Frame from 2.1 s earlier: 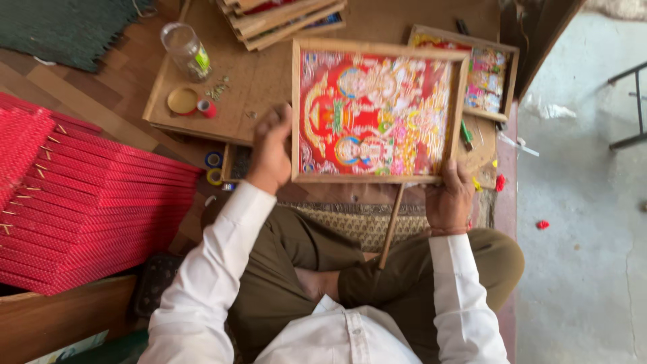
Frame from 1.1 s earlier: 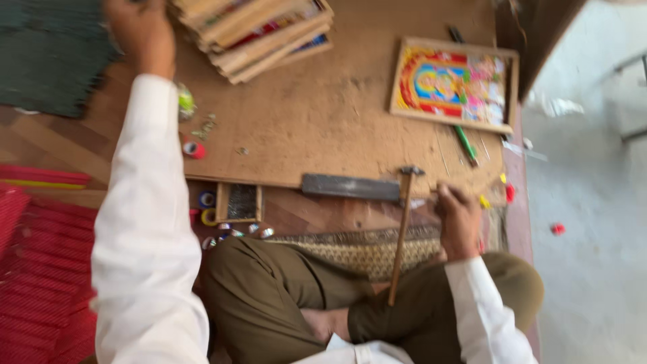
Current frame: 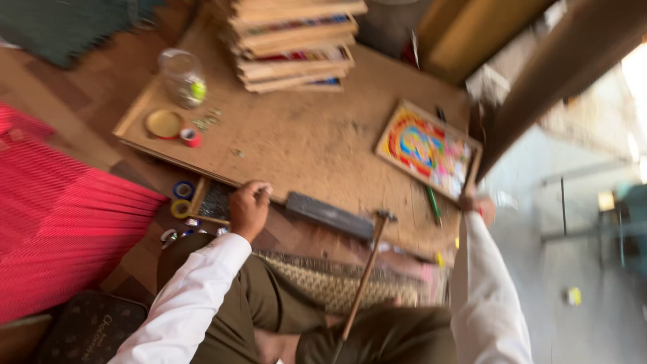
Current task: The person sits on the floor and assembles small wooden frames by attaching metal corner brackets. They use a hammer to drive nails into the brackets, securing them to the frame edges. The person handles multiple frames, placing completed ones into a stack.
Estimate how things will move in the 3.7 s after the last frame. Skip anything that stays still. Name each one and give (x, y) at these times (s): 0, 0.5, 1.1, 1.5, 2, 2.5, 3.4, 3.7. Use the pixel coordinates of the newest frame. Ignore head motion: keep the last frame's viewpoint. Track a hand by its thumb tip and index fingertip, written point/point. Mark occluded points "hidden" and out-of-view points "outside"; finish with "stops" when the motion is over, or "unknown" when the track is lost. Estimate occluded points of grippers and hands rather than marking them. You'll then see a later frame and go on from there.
wooden frame with blue and red goddess picture: (429, 152) (421, 151) (374, 156) (342, 169) (329, 165) (340, 170) (357, 178) (355, 176)
small metal hanger bracket: (237, 154) (237, 154) (237, 154) (237, 154) (246, 131) (261, 96) (380, 132) (375, 135)
left hand: (269, 187)/(268, 184) (283, 184)/(282, 182) (316, 148)/(318, 142) (315, 154)/(305, 133) (237, 146)/(243, 144) (260, 101)/(260, 104) (351, 142)/(357, 138) (349, 143)/(352, 138)
right hand: (467, 182)/(470, 199) (455, 184)/(460, 183) (385, 211)/(416, 192) (400, 147)/(399, 130) (390, 150)/(392, 135) (389, 145)/(393, 136) (389, 136)/(389, 127) (384, 136)/(382, 133)

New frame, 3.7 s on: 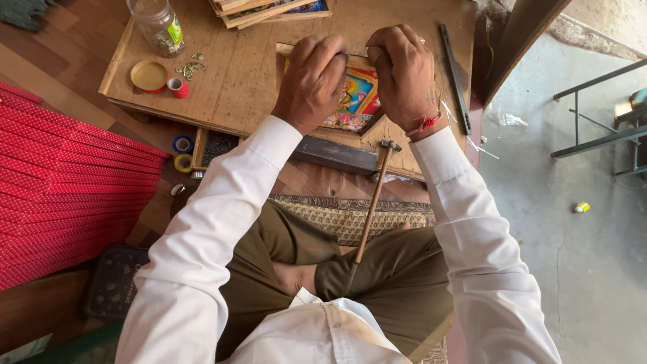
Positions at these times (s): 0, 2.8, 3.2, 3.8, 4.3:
wooden frame with blue and red goddess picture: (349, 93) (354, 87) (340, 75) (345, 39) (327, 113)
small metal hanger bracket: (367, 50) hidden hidden hidden (331, 153)
left hand: (341, 64)/(343, 57) (337, 43)/(346, 31) (328, 21)/(330, 22) (317, 14)/(317, 21) (306, 151)/(308, 134)
right hand: (378, 50)/(375, 47) (441, 40)/(440, 42) (361, 206)/(373, 194) (365, 201)/(369, 194) (345, 163)/(346, 159)

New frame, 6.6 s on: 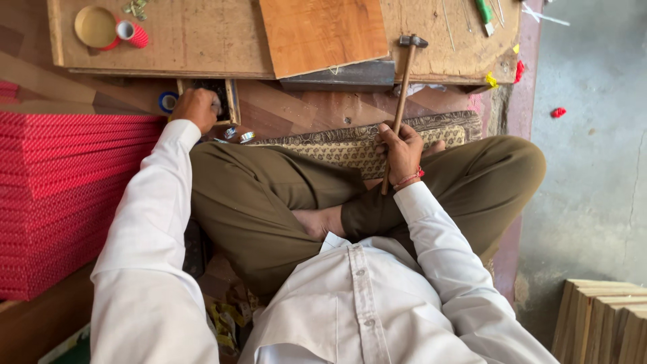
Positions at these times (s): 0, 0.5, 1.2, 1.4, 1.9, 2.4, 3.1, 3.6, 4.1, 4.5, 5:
wooden frame with blue and red goddess picture: (323, 22) (323, 22) (326, 26) (326, 27) (328, 31) (328, 28) (328, 27) (326, 23) (319, 5) outside (340, 40)
small hammer with wooden handle: (399, 110) (400, 109) (399, 111) (404, 111) (373, 113) (374, 114) (369, 112) (370, 114) (410, 104) (403, 106) (398, 148)
left hand: (214, 107)/(218, 106) (258, 67)/(262, 59) (327, 58)/(327, 59) (330, 59)/(328, 61) (333, 61)/(333, 63) (332, 61)/(332, 63) (321, 60)/(319, 63) (319, 60)/(317, 58) (326, 75)/(329, 74) (340, 50)/(336, 54) (243, 48)/(244, 42)
right hand: (383, 125)/(382, 125) (385, 126)/(384, 123) (395, 128)/(384, 130) (397, 133)/(389, 131) (382, 153)/(389, 139) (383, 151)/(387, 140) (383, 153)/(385, 145) (381, 147)/(386, 145) (404, 127)/(391, 128) (401, 122)/(409, 115) (452, 90)/(435, 86)

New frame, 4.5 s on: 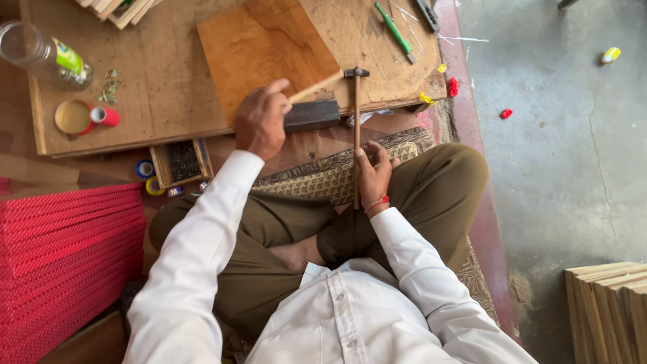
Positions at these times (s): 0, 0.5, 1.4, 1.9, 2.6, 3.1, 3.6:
wooden frame with blue and red goddess picture: (269, 58) (282, 90) hidden hidden hidden hidden hidden
small hammer with wooden handle: (357, 133) (358, 171) (357, 139) (357, 137) (370, 48) (380, 58) (380, 58)
left hand: (284, 97)/(281, 101) (196, 111)/(198, 107) unknown
right hand: (360, 148)/(367, 140) (391, 112)/(377, 112) (356, 131)/(354, 126) (348, 171)/(359, 151) (392, 75)/(388, 68) (335, 118)/(341, 101) (322, 112)/(322, 85)

